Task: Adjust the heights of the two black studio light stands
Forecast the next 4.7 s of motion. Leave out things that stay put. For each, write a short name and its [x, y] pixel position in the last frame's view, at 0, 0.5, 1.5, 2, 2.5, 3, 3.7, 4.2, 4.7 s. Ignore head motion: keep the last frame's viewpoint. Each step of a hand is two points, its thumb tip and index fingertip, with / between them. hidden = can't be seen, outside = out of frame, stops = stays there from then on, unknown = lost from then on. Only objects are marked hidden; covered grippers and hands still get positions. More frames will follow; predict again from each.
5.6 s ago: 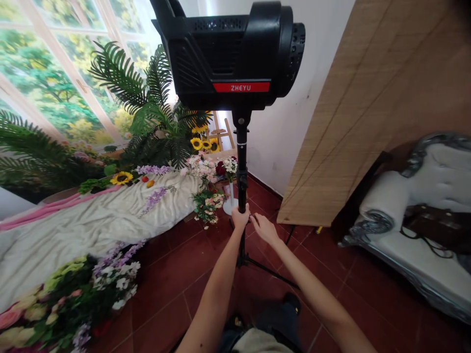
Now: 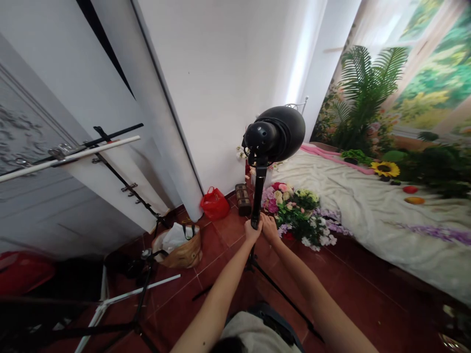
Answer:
black light stand with round lamp head: [256, 207] [256, 205] [257, 207] [257, 207] [262, 181] [260, 185] [259, 190] stops
left hand: [261, 221]/[259, 224] [261, 221]/[259, 224] [262, 225]/[260, 222] [260, 232]/[259, 223] [263, 230]/[258, 223] [263, 218]/[262, 221] stops
right hand: [261, 222]/[257, 216] [265, 226]/[263, 223] [258, 215]/[261, 200] [251, 219]/[256, 216] [252, 192]/[257, 188] [250, 191]/[256, 187] [263, 220]/[261, 212] [262, 223]/[261, 220] [262, 220]/[262, 224]

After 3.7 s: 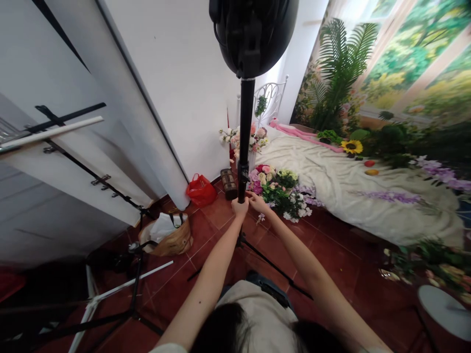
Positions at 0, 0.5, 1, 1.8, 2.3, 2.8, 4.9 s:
right hand: [248, 199]/[246, 192] [248, 202]/[246, 200] [247, 199]/[247, 203] [251, 202]/[245, 199] [250, 201]/[246, 201] [245, 198]/[247, 205] outside

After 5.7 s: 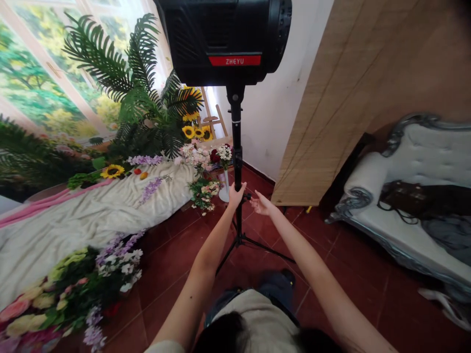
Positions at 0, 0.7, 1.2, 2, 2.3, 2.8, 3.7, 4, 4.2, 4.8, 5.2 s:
black light stand with ZHEYU studio light: [238, 155] [236, 155] [236, 154] [238, 153] [237, 152] [237, 151] [238, 175] stops
right hand: [256, 191]/[252, 201] [247, 191]/[249, 197] [252, 191]/[251, 200] [233, 162]/[241, 146] [230, 156]/[235, 152] [231, 153]/[235, 148] [233, 181]/[237, 177] [237, 194]/[240, 179] [247, 202]/[248, 189] [251, 193]/[249, 195] [250, 194]/[250, 201]

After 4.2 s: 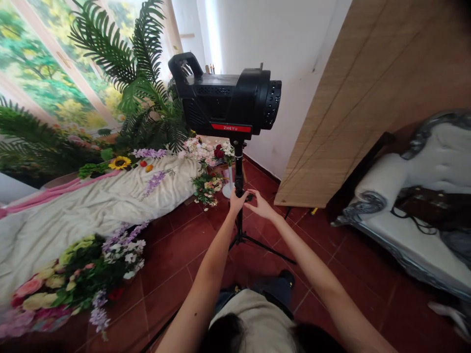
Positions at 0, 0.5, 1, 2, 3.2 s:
right hand: [247, 204]/[248, 190] [252, 195]/[250, 197] [251, 196]/[251, 202] [250, 195]/[250, 199] [253, 209]/[252, 210]

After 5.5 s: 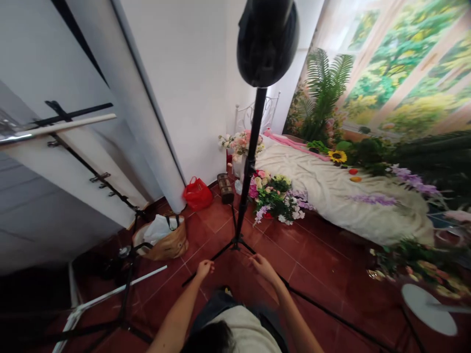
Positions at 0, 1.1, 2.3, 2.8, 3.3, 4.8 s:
black light stand with round lamp head: [249, 167] [247, 169] [245, 169] [246, 169] [248, 167] [247, 184]
left hand: [213, 263]/[214, 265] [249, 194]/[249, 198] stops
right hand: [251, 259]/[251, 262] [251, 199]/[248, 197] [252, 203]/[248, 199] [260, 215]/[252, 204] [245, 177]/[256, 157] [241, 192]/[245, 189]

